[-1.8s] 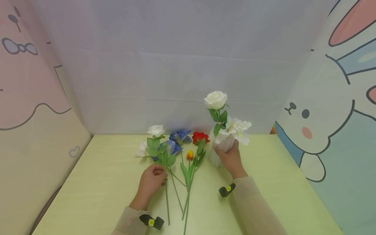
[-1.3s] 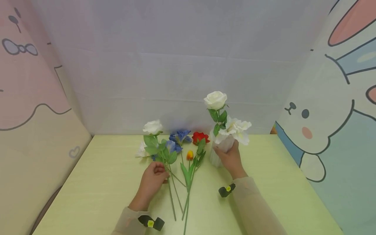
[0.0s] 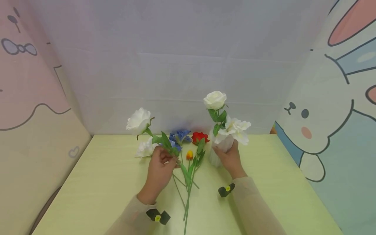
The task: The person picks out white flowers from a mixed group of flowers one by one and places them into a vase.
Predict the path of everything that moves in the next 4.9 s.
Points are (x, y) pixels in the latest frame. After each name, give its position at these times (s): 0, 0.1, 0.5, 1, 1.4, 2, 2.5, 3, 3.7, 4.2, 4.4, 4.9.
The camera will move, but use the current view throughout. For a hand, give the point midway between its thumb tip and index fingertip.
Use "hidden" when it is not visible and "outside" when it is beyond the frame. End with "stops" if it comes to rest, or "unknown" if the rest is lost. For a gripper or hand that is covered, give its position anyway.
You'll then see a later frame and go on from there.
white rose with leafy stem: (157, 139) (158, 137) (162, 124) (156, 121) (153, 118) (154, 115) (167, 105) (183, 101) (194, 105) (199, 106) (200, 108) (203, 110)
left hand: (173, 155) (175, 151) (184, 140) (185, 127) (182, 121) (184, 117) (194, 112) (205, 110) (212, 115) (215, 118) (216, 119) (217, 121)

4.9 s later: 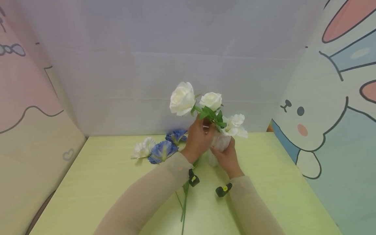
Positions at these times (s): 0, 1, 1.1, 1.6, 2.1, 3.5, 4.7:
white rose with leafy stem: (198, 110) (212, 112) (211, 114) (211, 113) (212, 111) (211, 119) (212, 118)
left hand: (212, 121) (216, 127) (216, 128) (212, 121) (213, 118) (208, 126) (166, 144)

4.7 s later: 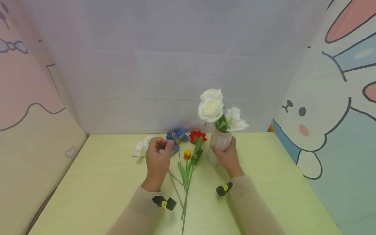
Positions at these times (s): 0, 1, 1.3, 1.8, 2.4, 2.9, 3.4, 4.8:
white iris with thin stem: (142, 149) (142, 149) (146, 150) (143, 151) (142, 147) (137, 148) (133, 148) (144, 139)
left hand: (168, 143) (158, 162) (158, 165) (154, 167) (152, 164) (150, 164) (149, 164) (164, 154)

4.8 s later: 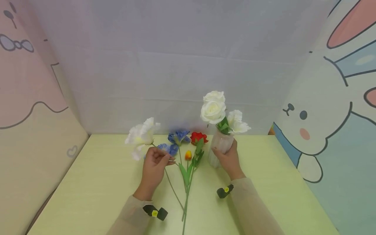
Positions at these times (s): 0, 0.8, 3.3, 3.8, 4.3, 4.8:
white iris with thin stem: (147, 140) (175, 125) (233, 124) (227, 125) stops
left hand: (166, 155) (197, 138) (232, 129) (226, 136) (227, 129) (229, 127)

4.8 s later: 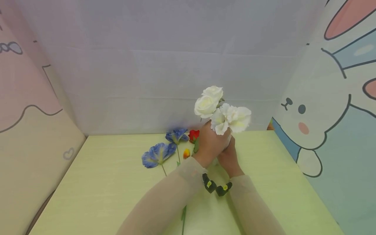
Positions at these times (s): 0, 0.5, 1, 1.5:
white iris with thin stem: (227, 122) (224, 126) stops
left hand: (226, 125) (220, 130) (217, 131) (201, 137)

